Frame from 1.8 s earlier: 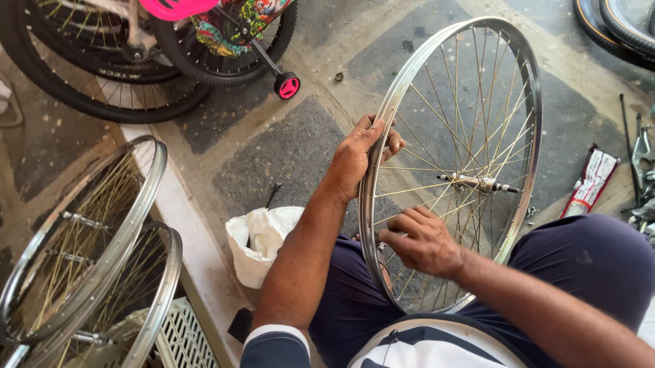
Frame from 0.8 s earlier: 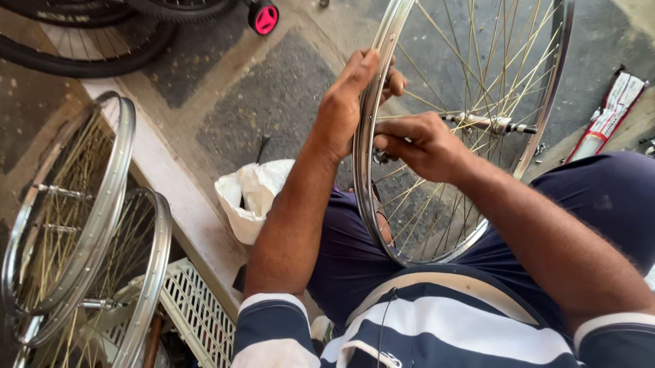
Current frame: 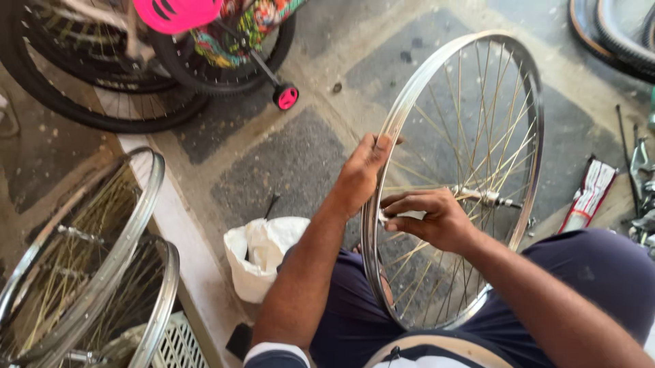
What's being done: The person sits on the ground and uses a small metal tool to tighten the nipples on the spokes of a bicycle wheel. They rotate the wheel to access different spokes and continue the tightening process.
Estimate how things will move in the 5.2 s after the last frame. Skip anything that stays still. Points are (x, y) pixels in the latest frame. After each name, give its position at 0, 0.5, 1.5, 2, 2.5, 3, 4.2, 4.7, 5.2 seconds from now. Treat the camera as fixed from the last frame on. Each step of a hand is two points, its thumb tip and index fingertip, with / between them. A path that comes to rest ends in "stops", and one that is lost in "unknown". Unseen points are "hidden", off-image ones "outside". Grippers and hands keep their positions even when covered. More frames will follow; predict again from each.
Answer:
small round metal spoke wrench: (385, 217) (387, 223) (381, 235) (401, 246) (384, 231) (383, 232) (390, 242) (401, 253) (391, 201)
left hand: (383, 139)/(397, 143) (395, 147)/(392, 157) (389, 131)/(397, 108) (381, 127)/(398, 135) (376, 135)/(396, 142) (378, 138)/(396, 139) (388, 142)/(408, 144) (376, 135)/(391, 154) (383, 139)/(402, 159)
right hand: (387, 229)/(385, 212) (379, 235)/(383, 219) (383, 244)/(379, 230) (409, 261)/(402, 245) (382, 238)/(376, 225) (386, 248)/(382, 235) (383, 249)/(388, 237) (397, 263)/(391, 250) (392, 200)/(392, 193)

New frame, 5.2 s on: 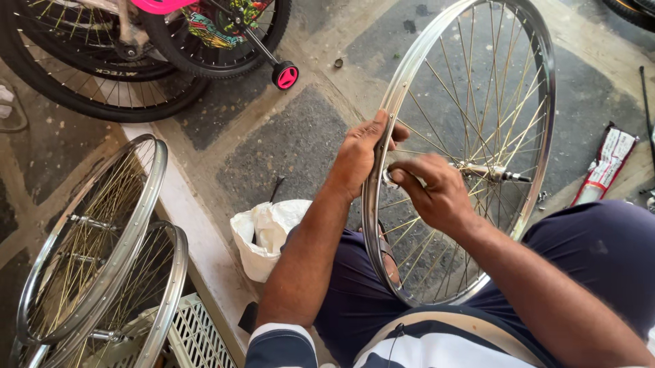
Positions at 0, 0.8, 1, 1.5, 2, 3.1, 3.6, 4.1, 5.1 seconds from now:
silver bicycle wheel with gold spokes: (466, 160) (459, 166) (460, 169) (465, 160) (468, 163) (467, 166) (465, 158) (481, 161) (485, 179)
small round metal spoke wrench: (391, 178) (383, 187) (383, 194) (388, 215) (392, 218) (390, 213) (410, 213) (415, 155) (402, 184)
left hand: (381, 113)/(401, 134) (392, 123)/(399, 94) (392, 128)/(400, 97) (406, 126)/(409, 109) (407, 126)/(409, 109) (389, 113)/(404, 88) (377, 104)/(399, 122) (389, 120)/(389, 137) (394, 104)/(406, 93)
right hand: (392, 177)/(392, 169) (379, 189)/(389, 182) (381, 195)/(395, 194) (389, 227)/(375, 223) (389, 239)/(386, 218) (392, 218)/(383, 209) (416, 233)/(411, 218) (413, 173)/(420, 155) (398, 190)/(402, 177)

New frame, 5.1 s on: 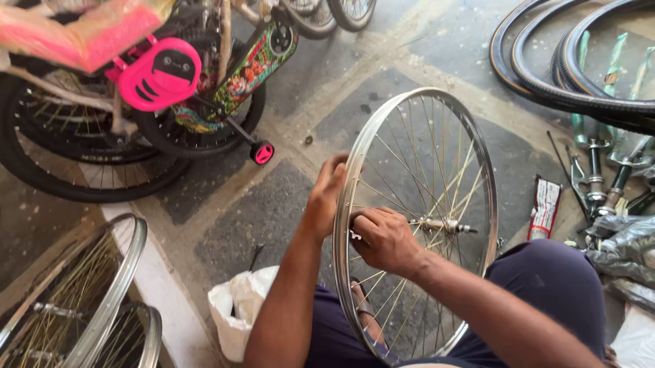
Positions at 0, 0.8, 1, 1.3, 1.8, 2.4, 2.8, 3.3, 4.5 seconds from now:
silver bicycle wheel with gold spokes: (422, 225) (414, 214) (417, 217) (423, 225) (426, 221) (421, 222) (420, 216) (419, 213) (408, 215)
small round metal spoke wrench: (355, 234) (370, 182) (357, 184) (363, 196) (365, 188) (361, 194) (365, 193) (361, 199) (361, 251)
left hand: (339, 168)/(350, 158) (338, 180)/(349, 192) (341, 188)/(348, 193) (345, 192)/(344, 202) (345, 190)/(346, 202) (344, 193)/(347, 204) (346, 196)/(351, 207) (343, 197)/(347, 212) (328, 175)/(343, 183)
right hand: (353, 240)/(354, 228) (362, 194)/(371, 187) (358, 197)/(361, 185) (362, 187)/(351, 184) (355, 197)/(366, 184) (361, 200)/(350, 185) (357, 209)/(354, 204) (360, 205)/(347, 195) (365, 266)/(362, 252)

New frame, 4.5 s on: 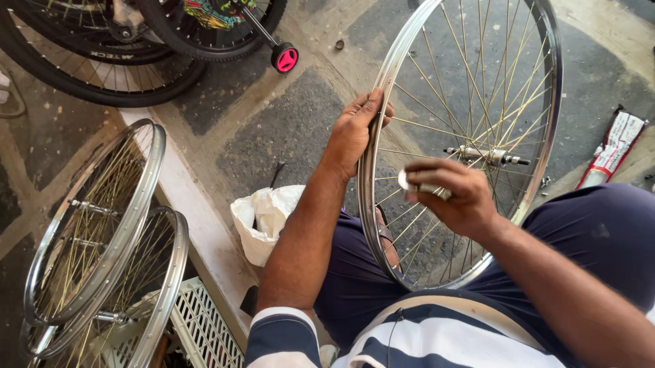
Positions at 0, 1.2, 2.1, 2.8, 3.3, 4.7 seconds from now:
small round metal spoke wrench: (406, 181) (384, 178) (408, 168) (389, 156) (390, 164) (395, 177)
left hand: (375, 92)/(391, 103) (374, 96)/(395, 100) (360, 78)/(381, 64) (388, 97)/(387, 68) (397, 111)/(390, 77) (402, 114)/(393, 85)
right hand: (409, 198)/(407, 182) (387, 194)/(371, 170) (401, 182)/(410, 169) (385, 174)/(386, 152) (395, 179)/(387, 159) (393, 200)/(391, 177)

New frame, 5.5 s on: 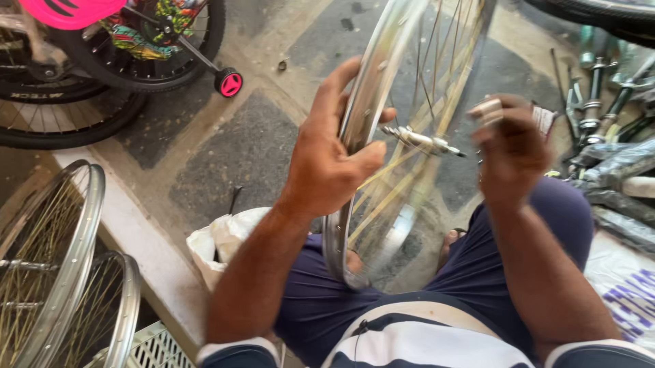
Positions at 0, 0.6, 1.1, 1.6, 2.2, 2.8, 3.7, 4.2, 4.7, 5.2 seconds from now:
silver bicycle wheel with gold spokes: (411, 133) (373, 76) (383, 66) (399, 142) (390, 149) (407, 128) (413, 126) (408, 125) (402, 147) (410, 156)
small round metal spoke wrench: (487, 112) (647, 98) (447, 122) (386, 177) (399, 160) (413, 209) (422, 202) (420, 202) (419, 207) (371, 207)
left hand: (376, 151)/(358, 69) (348, 70)/(374, 36) (351, 137)/(335, 86) (293, 145)/(314, 141) (311, 158)/(310, 146) (348, 135)/(335, 115) (338, 133)/(324, 114) (350, 103)/(332, 56) (321, 149)/(310, 115) (299, 137)/(317, 141)
right hand: (484, 128)/(495, 118) (638, 112)/(643, 110) (438, 139)/(450, 121) (385, 193)/(388, 174) (401, 168)/(404, 156) (399, 213)/(410, 215) (412, 204)/(429, 200) (405, 208)/(414, 208) (404, 216)/(409, 204) (375, 204)/(369, 204)

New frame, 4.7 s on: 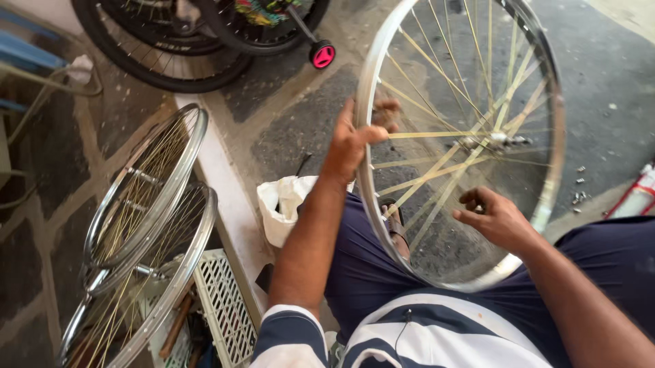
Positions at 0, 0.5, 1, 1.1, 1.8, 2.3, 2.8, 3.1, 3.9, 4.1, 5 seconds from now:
silver bicycle wheel with gold spokes: (469, 138) (475, 149) (469, 149) (468, 150) (466, 149) (465, 147) (466, 151) (463, 144) (454, 155) (463, 150) (462, 151)
small round metal spoke wrench: (473, 206) (421, 194) (386, 171) (378, 171) (387, 170) (380, 174) (382, 176) (375, 168) (396, 175) (398, 175) (383, 194)
left hand: (383, 126)/(379, 91) (364, 111)/(381, 119) (367, 108)/(378, 126) (367, 110)/(379, 126) (370, 110)/(382, 129) (370, 110)/(381, 126) (374, 112)/(384, 129) (369, 108)/(380, 120) (359, 108)/(375, 116) (368, 106)/(383, 114) (360, 103)/(383, 132)
right hand: (454, 212)/(463, 201) (426, 191)/(420, 190) (379, 187)/(388, 174) (374, 186)/(380, 173) (382, 189)/(389, 172) (377, 189)/(383, 171) (378, 193)/(373, 162) (371, 176)/(378, 176) (395, 192)/(397, 183) (395, 189)/(400, 179) (381, 212)/(377, 180)

